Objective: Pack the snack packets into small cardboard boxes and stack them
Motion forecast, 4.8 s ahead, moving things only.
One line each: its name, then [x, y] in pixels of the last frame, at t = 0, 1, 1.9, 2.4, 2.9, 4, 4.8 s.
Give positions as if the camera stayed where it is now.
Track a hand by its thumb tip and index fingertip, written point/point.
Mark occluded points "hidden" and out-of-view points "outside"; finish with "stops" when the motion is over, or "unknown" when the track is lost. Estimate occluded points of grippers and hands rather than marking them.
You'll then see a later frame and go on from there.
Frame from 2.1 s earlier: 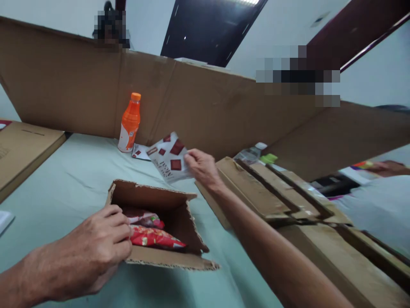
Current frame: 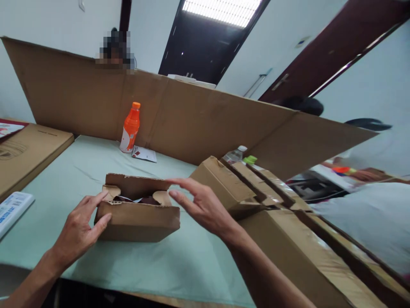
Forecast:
small cardboard box: [140, 212] [135, 210] [266, 246] [256, 243] [260, 242] [251, 237] [272, 245]
left hand: [108, 211]/[110, 191] [111, 201]/[119, 193] [132, 239]/[139, 228] [131, 242]/[139, 233] [129, 240]/[136, 232] [130, 238]/[137, 231] [128, 249]/[137, 243]
right hand: [167, 187]/[160, 181] [158, 241]/[145, 202] [278, 257]/[298, 243] [278, 261]/[286, 241] [253, 199]/[261, 192] [262, 247]/[262, 234] [296, 245]/[339, 231]

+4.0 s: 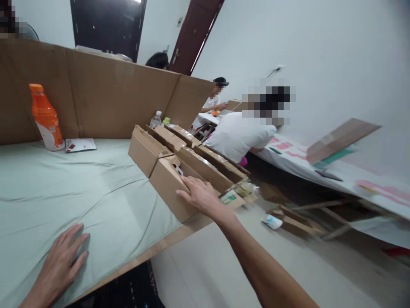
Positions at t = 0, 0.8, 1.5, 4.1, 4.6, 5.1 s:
small cardboard box: [174, 187] [182, 184] [184, 191] hidden [51, 229] [50, 224]
white sachet with brown squares: hidden hidden hidden [106, 151] [75, 149] [75, 149]
red snack packet: hidden hidden hidden [65, 240] [65, 240] [63, 161]
clear pink-edged snack packet: hidden hidden hidden [99, 167] [33, 171] hidden
left hand: [82, 249]/[88, 236] [82, 261]/[91, 248] [85, 255]/[94, 241] unknown
right hand: [180, 190]/[179, 181] [192, 178]/[207, 159] [196, 187]/[190, 188] [107, 158]/[110, 162] [51, 212]/[49, 219] [63, 168]/[60, 171]

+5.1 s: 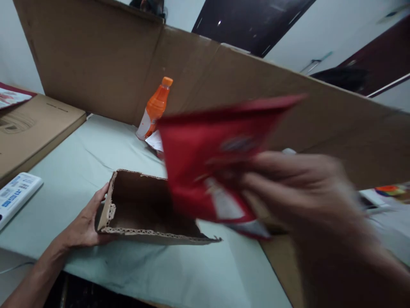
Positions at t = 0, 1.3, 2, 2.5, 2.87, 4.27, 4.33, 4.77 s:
small cardboard box: [151, 210] [55, 101] [66, 89] stops
small cardboard box: [253, 187] [253, 187] [253, 187] [257, 187] [225, 241] [161, 223] [159, 222] [164, 225]
red snack packet: [215, 163] [166, 160] stops
bunch of white sachets with brown squares: hidden hidden hidden hidden [224, 227] [205, 158] [196, 149] [166, 147]
left hand: [116, 234]/[108, 181] [57, 115]/[20, 91] [113, 167]/[109, 153] [145, 239]/[156, 220] [153, 241]/[147, 181] unknown
right hand: [211, 171]/[203, 171] [154, 189]/[149, 185] [156, 184]/[152, 178] [274, 185]/[268, 177] [280, 279]/[253, 263] [224, 166]/[223, 173] [209, 159]/[206, 164] [205, 196]/[192, 197]

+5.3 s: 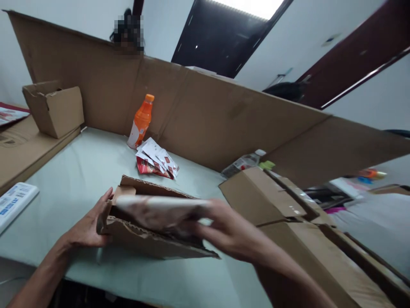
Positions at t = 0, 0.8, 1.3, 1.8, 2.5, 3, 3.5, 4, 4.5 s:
small cardboard box: [154, 222] [157, 218] [13, 139] [12, 134] hidden hidden [80, 132] stops
small cardboard box: [314, 261] [314, 261] [314, 261] [314, 261] [314, 261] [283, 259] [178, 246] [179, 245] [182, 250]
orange and white snack packet: [163, 211] [178, 157] stops
bunch of white and dark sachets: hidden hidden hidden hidden hidden hidden [183, 235] [171, 233] [172, 225]
right hand: [178, 219]/[182, 231] [159, 174]/[158, 172] [151, 198]/[148, 197] [150, 199]/[146, 197] [228, 217]/[228, 201] [308, 247]/[301, 240] [233, 303]/[205, 292] [189, 245]/[173, 241] [200, 237]/[188, 244]

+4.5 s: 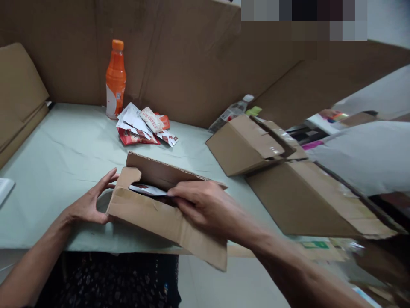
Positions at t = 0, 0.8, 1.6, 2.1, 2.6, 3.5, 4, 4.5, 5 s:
small cardboard box: [165, 208] [139, 187] [136, 190] [137, 189] [106, 165] [51, 101] [56, 94] stops
small cardboard box: [243, 145] [243, 145] [243, 145] [243, 145] [243, 145] [243, 145] [243, 145] [243, 145] [239, 138]
bunch of white and dark sachets: [151, 190] [154, 87] [143, 108] [138, 119] stops
red snack bag: hidden [134, 198] [174, 132] [149, 101] stops
left hand: [115, 218]/[114, 167] [98, 208]/[93, 161] [102, 206]/[96, 161] [101, 210]/[98, 164] [74, 195]/[52, 151] [65, 130]/[52, 122] [140, 177]/[137, 169] [148, 179]/[149, 169] [148, 179]/[148, 165]
right hand: [176, 195]/[166, 203] [169, 90]/[167, 91] [183, 134]/[176, 136] [158, 113]/[154, 112] unknown

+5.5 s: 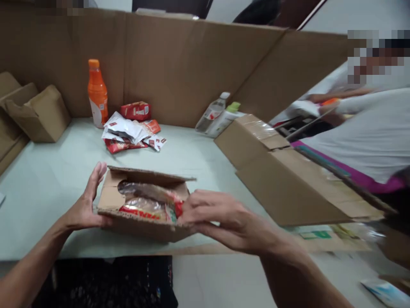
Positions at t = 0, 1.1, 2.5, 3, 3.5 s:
small cardboard box: [144, 204] [109, 202] [36, 141] stops
small cardboard box: [301, 188] [301, 188] [301, 188] [289, 182] [246, 196]
clear and red rice cracker bag: [149, 203] [170, 123] [140, 150] stops
left hand: [118, 218]/[102, 163] [76, 232]/[64, 181] unknown
right hand: [187, 225]/[178, 228] [187, 135]/[181, 131] [154, 176]/[149, 170] [314, 169]/[334, 175] [265, 192]/[266, 197]

